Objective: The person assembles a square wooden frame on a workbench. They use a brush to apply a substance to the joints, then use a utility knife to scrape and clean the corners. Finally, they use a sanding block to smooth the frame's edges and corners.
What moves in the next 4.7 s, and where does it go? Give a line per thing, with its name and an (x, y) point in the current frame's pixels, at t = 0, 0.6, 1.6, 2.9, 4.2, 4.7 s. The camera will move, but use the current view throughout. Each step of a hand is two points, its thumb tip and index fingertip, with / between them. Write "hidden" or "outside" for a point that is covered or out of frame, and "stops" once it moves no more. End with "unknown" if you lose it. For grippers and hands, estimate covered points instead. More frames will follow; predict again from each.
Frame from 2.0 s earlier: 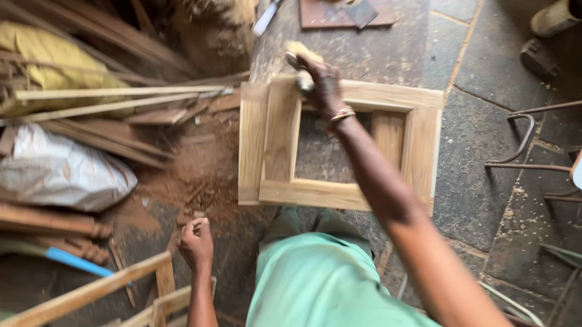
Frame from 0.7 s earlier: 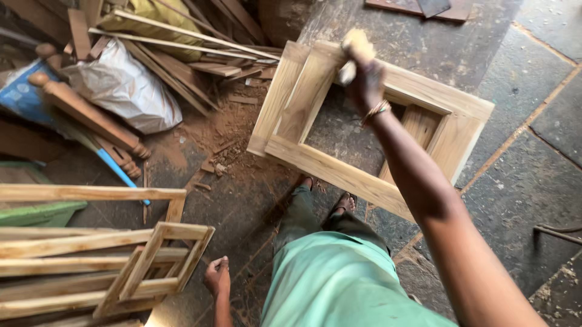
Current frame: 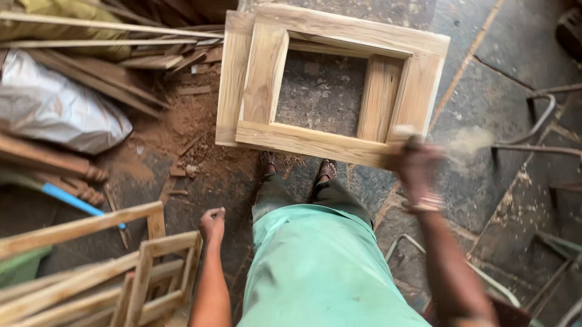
wide paintbrush: (407, 136) (381, 139) (436, 69) (481, 22) (413, 9) (353, 136)
left hand: (223, 206)/(221, 210) (189, 171)/(189, 174) (206, 190)/(205, 193) (217, 204)/(217, 207) (188, 178)/(189, 181) (203, 177)/(202, 182)
right hand: (390, 142)/(395, 148) (366, 149)/(375, 138) (439, 87)/(430, 74) (480, 28)/(482, 24) (398, 22)/(401, 23) (351, 137)/(354, 137)

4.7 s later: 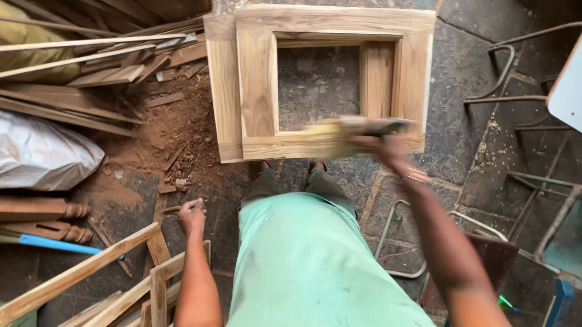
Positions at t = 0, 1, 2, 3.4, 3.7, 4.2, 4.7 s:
rectangular wooden frame: (334, 84) (334, 84) (334, 84) (334, 84) (334, 84) (339, 83) (356, 98)
wide paintbrush: (355, 130) (320, 161) (405, 130) (268, 131) (339, 135) (401, 153) (475, 181)
left hand: (201, 195)/(201, 199) (196, 190)/(196, 195) (228, 216)/(226, 218) (188, 202)/(188, 203) (177, 175)/(179, 177) (291, 119)/(287, 114) (331, 151)/(353, 120)
right hand: (353, 131)/(355, 130) (342, 170)/(342, 161) (412, 109)/(401, 105) (280, 131)/(271, 127) (354, 128)/(348, 123) (388, 161)/(386, 163) (465, 178)/(471, 177)

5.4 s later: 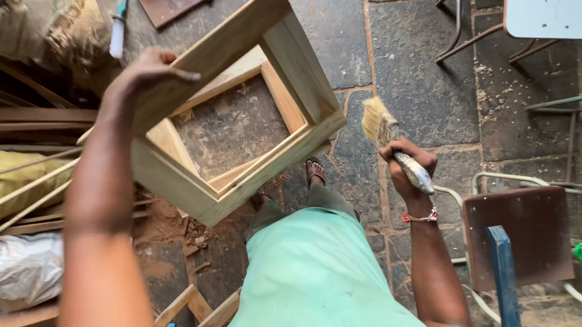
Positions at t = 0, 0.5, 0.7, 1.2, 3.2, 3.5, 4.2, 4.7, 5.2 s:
rectangular wooden frame: (227, 114) (225, 118) (222, 125) stops
wide paintbrush: (391, 138) (225, 199) (305, 129) (315, 119) (260, 47) (211, 101) (276, 22) (270, 15) (267, 8)
left hand: (205, 82)/(185, 78) (206, 90)/(189, 70) (137, 165)/(126, 159) (183, 262)/(181, 265) (197, 281)/(197, 282) (194, 277)/(194, 280) (187, 261)/(189, 262) (213, 253)/(214, 258) (213, 252)/(214, 256)
right hand: (384, 149)/(384, 149) (248, 209)/(232, 194) (314, 114)/(310, 131) (313, 116)/(319, 119) (229, 71)/(232, 66) (220, 100)/(218, 90) (274, 22)/(270, 25) (288, 39)/(283, 41) (284, 28)/(283, 33)

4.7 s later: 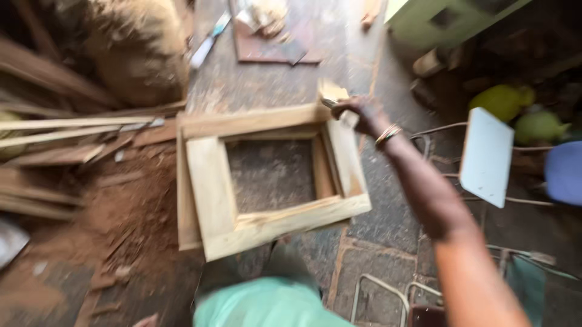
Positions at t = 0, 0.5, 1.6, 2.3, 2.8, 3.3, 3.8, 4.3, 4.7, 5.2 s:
rectangular wooden frame: (276, 177) (276, 177) (276, 177) (276, 177) (276, 177) (282, 169) (274, 170) (286, 169) (320, 165) (273, 180)
wide paintbrush: (338, 103) (344, 99) (237, 233) (262, 250) (316, 231) (346, 164) (340, 91) (316, 88) stops
left hand: (159, 297)/(155, 303) (160, 296)/(157, 301) (147, 290)/(147, 291) (135, 246)/(134, 247) (136, 215)/(137, 215) (284, 221)/(272, 205) (276, 234)/(278, 204) (278, 234)/(285, 202) (310, 191)/(290, 166) (282, 139)/(261, 132)
right hand: (343, 125)/(339, 124) (350, 118)/(347, 121) (244, 234)/(248, 234) (292, 255)/(288, 248) (333, 236)/(330, 227) (356, 169)/(357, 169) (352, 87)/(347, 80) (343, 103)/(339, 89) (344, 177)/(348, 158) (333, 171)/(343, 175)

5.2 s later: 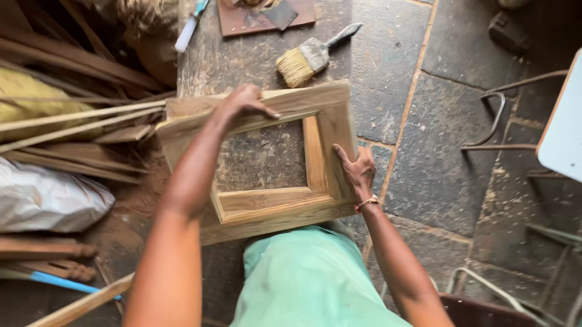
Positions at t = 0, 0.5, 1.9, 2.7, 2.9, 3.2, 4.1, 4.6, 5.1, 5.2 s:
rectangular wooden frame: (264, 162) (273, 165) (248, 148) (251, 153) (251, 153) (251, 153) (252, 143) stops
chisel with white and teal handle: (192, 23) (192, 23) (237, 41) (224, 172) (224, 169) (215, 160) (206, 153) (206, 154) (232, 140) (213, 148)
left hand: (276, 117)/(256, 110) (231, 182)/(182, 168) (193, 139)/(180, 145) (160, 232)/(161, 221) (159, 227)/(157, 221) (249, 198)/(243, 201) (284, 198)/(259, 201) (281, 200)/(257, 200) stops
right hand: (334, 150)/(351, 153) (330, 170)/(360, 160) (216, 47)/(220, 30) (218, 182)/(219, 179) (208, 180)/(207, 180) (199, 179)/(190, 179) (194, 175)/(183, 181) (195, 171)/(181, 182) (218, 168)/(213, 176) (201, 172)/(195, 177)

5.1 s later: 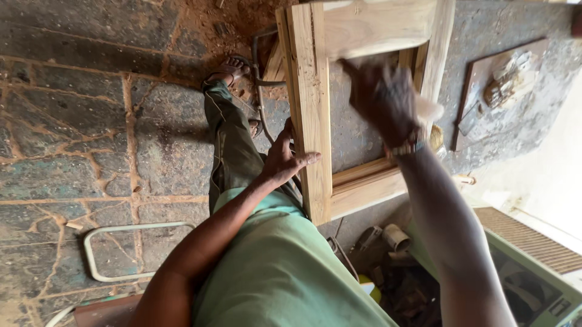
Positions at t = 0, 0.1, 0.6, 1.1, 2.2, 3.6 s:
rectangular wooden frame: (371, 111) (371, 111) (369, 108) (369, 112) (364, 115) (378, 125)
wide paintbrush: (436, 139) (436, 139) (436, 139) (436, 139) (436, 139) (438, 176)
chisel with white and teal handle: (387, 86) (378, 58) (375, 52) (376, 120) (380, 130) outside
left hand: (321, 157)/(305, 118) (321, 157)/(300, 118) (319, 183)/(303, 144) (319, 183)/(305, 142) (317, 184)/(302, 145) (157, 45)/(138, 41)
right hand: (357, 68)/(343, 58) (354, 43)/(345, 31) (350, 39)/(336, 18) (360, 111)/(342, 99) (356, 116)/(339, 105) (457, 189)/(452, 197)

